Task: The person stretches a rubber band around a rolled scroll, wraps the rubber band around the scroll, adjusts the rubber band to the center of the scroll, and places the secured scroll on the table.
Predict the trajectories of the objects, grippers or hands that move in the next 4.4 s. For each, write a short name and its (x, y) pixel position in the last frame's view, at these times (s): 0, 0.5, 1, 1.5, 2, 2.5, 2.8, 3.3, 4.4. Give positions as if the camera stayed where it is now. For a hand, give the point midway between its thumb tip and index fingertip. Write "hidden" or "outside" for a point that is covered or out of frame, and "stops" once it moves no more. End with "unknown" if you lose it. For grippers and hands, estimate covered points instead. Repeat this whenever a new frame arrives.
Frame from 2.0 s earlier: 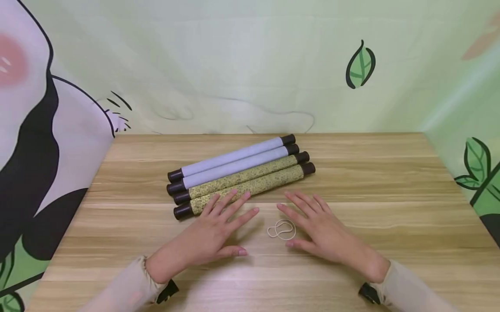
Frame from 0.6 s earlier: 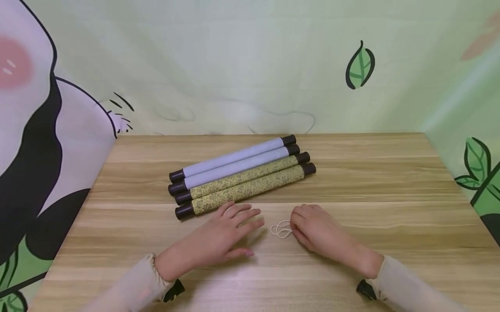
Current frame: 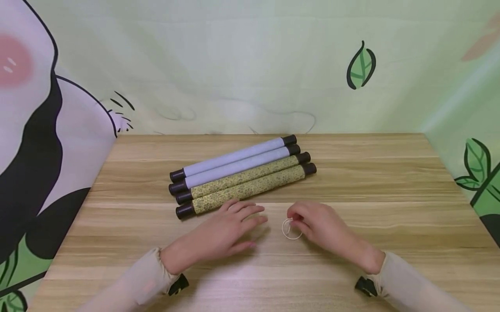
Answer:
white rubber band: (289, 226) (274, 226) (270, 237) (274, 242) (282, 237) (281, 241) (290, 234) (295, 231) (297, 227)
left hand: (259, 225) (268, 218) (262, 223) (268, 224) (277, 261) (273, 243) (248, 195) (236, 187) (236, 190)
right hand: (284, 215) (275, 216) (271, 231) (266, 241) (269, 228) (273, 239) (280, 230) (286, 226) (287, 224)

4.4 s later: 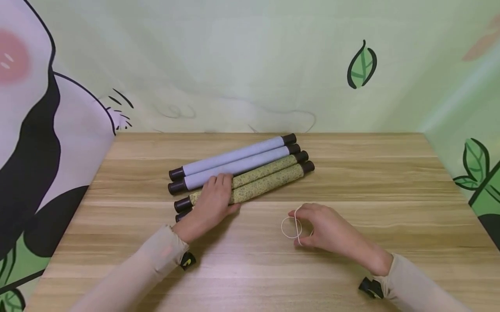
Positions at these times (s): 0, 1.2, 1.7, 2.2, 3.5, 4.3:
gold patterned scroll: (245, 186) (256, 197) (256, 203) (254, 213) (253, 225) (246, 211)
white rubber band: (297, 226) (325, 187) (323, 189) (319, 205) (315, 221) (314, 211)
left hand: (235, 189) (236, 199) (237, 203) (237, 208) (235, 215) (227, 207)
right hand: (287, 223) (308, 185) (304, 183) (304, 192) (302, 196) (298, 198)

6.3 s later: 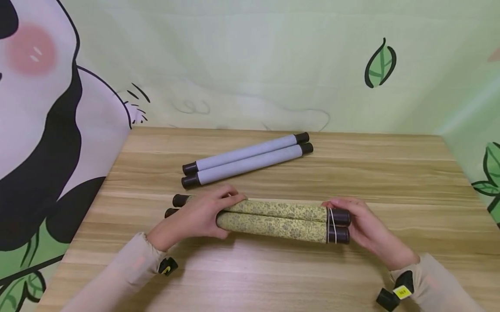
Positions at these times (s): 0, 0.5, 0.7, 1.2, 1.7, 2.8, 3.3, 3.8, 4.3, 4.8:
gold patterned scroll: (259, 218) (261, 223) (256, 219) (254, 217) (255, 214) (267, 220) (262, 217) (257, 206) (256, 205) (256, 201)
white rubber band: (331, 225) (332, 232) (327, 226) (327, 229) (326, 222) (335, 232) (330, 223) (323, 207) (323, 205) (324, 198)
left hand: (237, 209) (237, 213) (237, 210) (237, 209) (236, 206) (243, 211) (241, 208) (238, 203) stops
right hand: (320, 199) (316, 201) (320, 208) (314, 218) (318, 203) (318, 208) (320, 197) (318, 204) (315, 205) (320, 200)

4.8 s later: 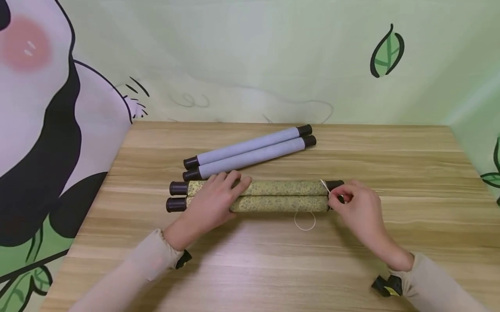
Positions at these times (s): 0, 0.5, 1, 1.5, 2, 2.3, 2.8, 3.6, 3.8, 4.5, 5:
gold patterned scroll: (258, 196) (259, 194) (260, 192) (264, 199) (257, 202) (257, 202) (268, 206) (270, 209) (264, 206) (271, 207) (288, 207)
white rubber band: (327, 192) (327, 189) (322, 185) (330, 196) (323, 206) (322, 208) (328, 219) (327, 223) (319, 207) stops
left hand: (242, 195) (243, 193) (241, 192) (241, 198) (238, 199) (238, 198) (246, 201) (251, 203) stops
right hand: (323, 195) (319, 192) (317, 200) (319, 214) (323, 189) (307, 202) (300, 207) (301, 209) (311, 203) (309, 201) (302, 205)

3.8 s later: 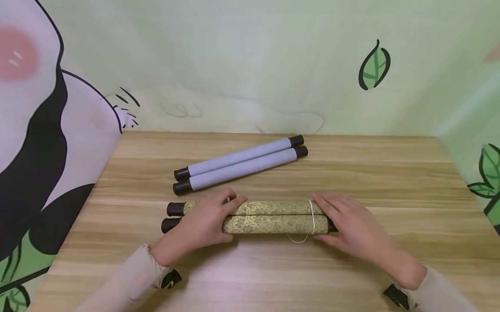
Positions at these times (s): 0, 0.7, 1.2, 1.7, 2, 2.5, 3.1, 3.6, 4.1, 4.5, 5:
gold patterned scroll: (256, 217) (264, 217) (281, 218) (276, 214) (283, 216) (282, 216) (291, 219) (289, 218) (287, 217) (284, 213) (283, 212)
white rubber band: (312, 217) (315, 217) (316, 217) (317, 218) (314, 228) (310, 223) (303, 222) (297, 221) (291, 217) (285, 213) (283, 213)
left hand: (239, 212) (244, 211) (243, 212) (242, 210) (247, 210) stops
right hand: (304, 213) (302, 211) (295, 215) (299, 211) (290, 213) (291, 212) (281, 214) (285, 213) (282, 212) (282, 209) (286, 208)

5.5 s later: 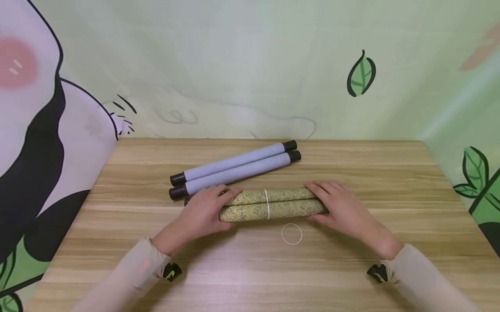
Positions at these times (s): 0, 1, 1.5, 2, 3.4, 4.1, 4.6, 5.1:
white rubber band: (291, 234) (291, 234) (291, 234) (292, 236) (276, 241) (282, 238) (297, 226) (299, 223)
left hand: (238, 203) (244, 200) (244, 198) (255, 200) (264, 211) (275, 232) (235, 179) (216, 171)
right hand: (299, 197) (300, 194) (293, 220) (296, 225) (268, 240) (275, 231) (286, 221) (289, 218)

